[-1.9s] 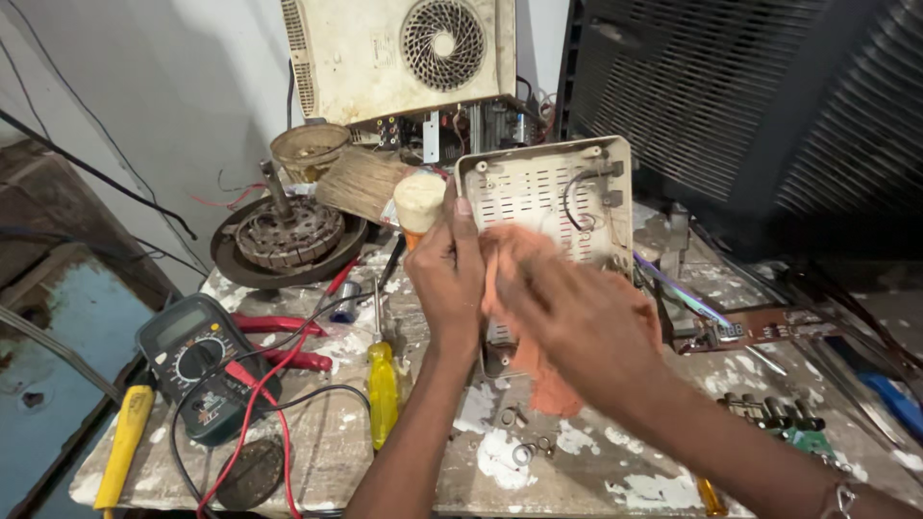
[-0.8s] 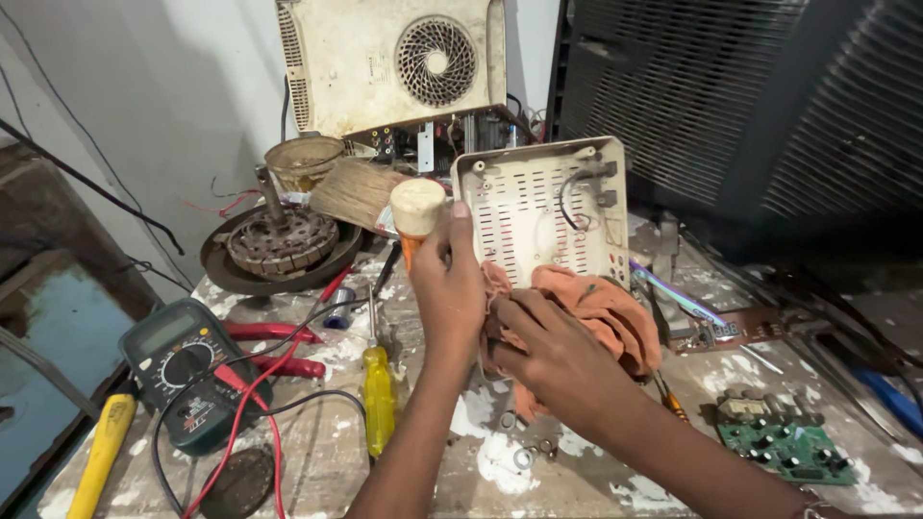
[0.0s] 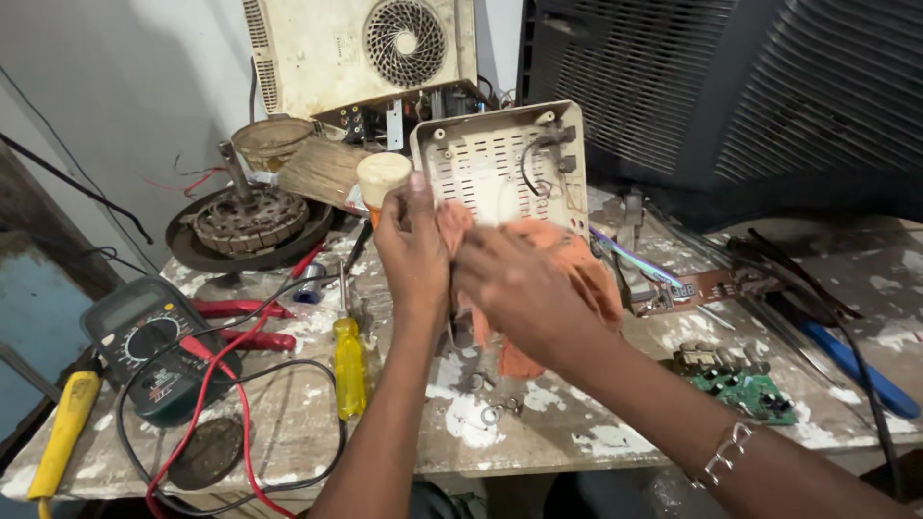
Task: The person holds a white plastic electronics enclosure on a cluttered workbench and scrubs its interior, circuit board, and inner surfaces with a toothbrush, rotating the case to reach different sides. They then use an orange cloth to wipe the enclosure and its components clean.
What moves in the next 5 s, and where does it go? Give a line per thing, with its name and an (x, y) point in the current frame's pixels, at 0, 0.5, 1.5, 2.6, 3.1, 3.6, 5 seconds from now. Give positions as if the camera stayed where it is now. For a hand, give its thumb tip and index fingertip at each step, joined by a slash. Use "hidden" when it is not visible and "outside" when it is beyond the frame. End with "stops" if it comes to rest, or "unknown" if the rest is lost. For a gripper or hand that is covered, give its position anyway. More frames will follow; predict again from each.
orange cloth: (534, 285) (513, 276) (554, 310) (597, 299) (571, 309) (570, 322) (581, 305)
left hand: (417, 182)/(435, 190) (420, 189)/(441, 193) (429, 190)/(442, 202) (425, 188)/(431, 210) (456, 205)/(428, 206) stops
right hand: (481, 290)/(463, 274) (489, 238)/(463, 201) (514, 345)/(485, 345) (634, 283)/(572, 228) (584, 274)/(551, 212) (538, 304)/(519, 236) (549, 310)/(538, 189)

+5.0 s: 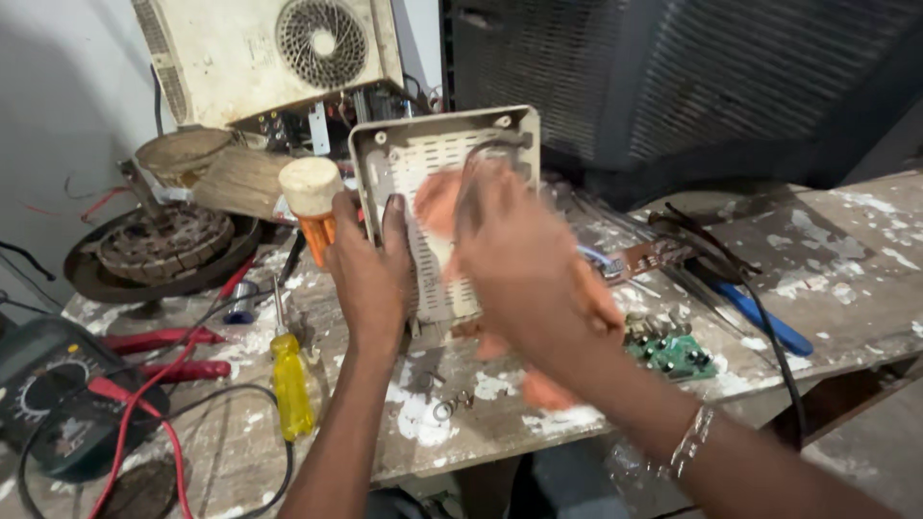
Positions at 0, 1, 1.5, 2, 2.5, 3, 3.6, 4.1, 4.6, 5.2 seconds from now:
orange cloth: (526, 281) (520, 278) (524, 274) (507, 257) (509, 264) (510, 264) (533, 266) (525, 282) (523, 294) (543, 321)
right hand: (498, 290)/(475, 175) (484, 185)/(488, 165) (482, 200)/(496, 173) (495, 170)/(486, 131) (494, 188)/(495, 155) (510, 199)/(510, 163) (500, 217)/(511, 162) (484, 224)/(501, 192) (474, 300)/(486, 259) (505, 343)/(509, 296)

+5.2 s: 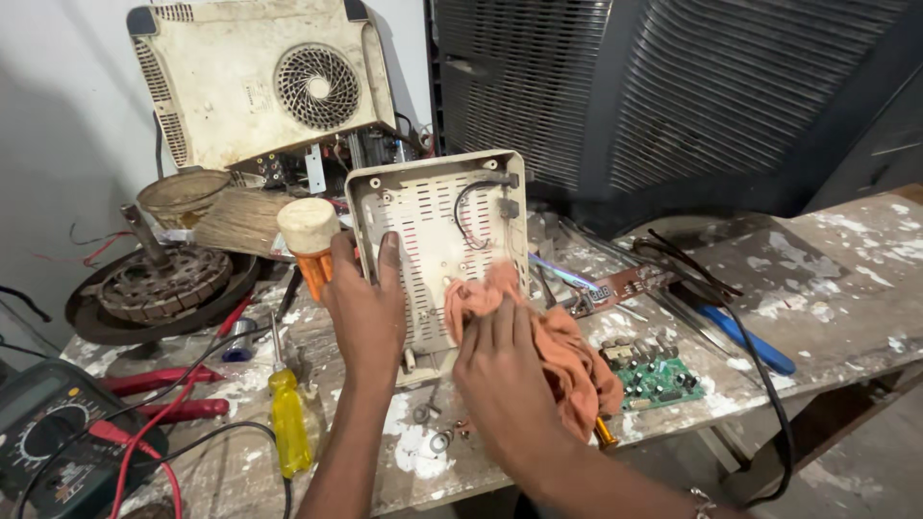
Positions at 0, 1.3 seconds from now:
orange cloth: (537, 349) (514, 374)
right hand: (501, 372)/(503, 325) (469, 419)/(448, 371)

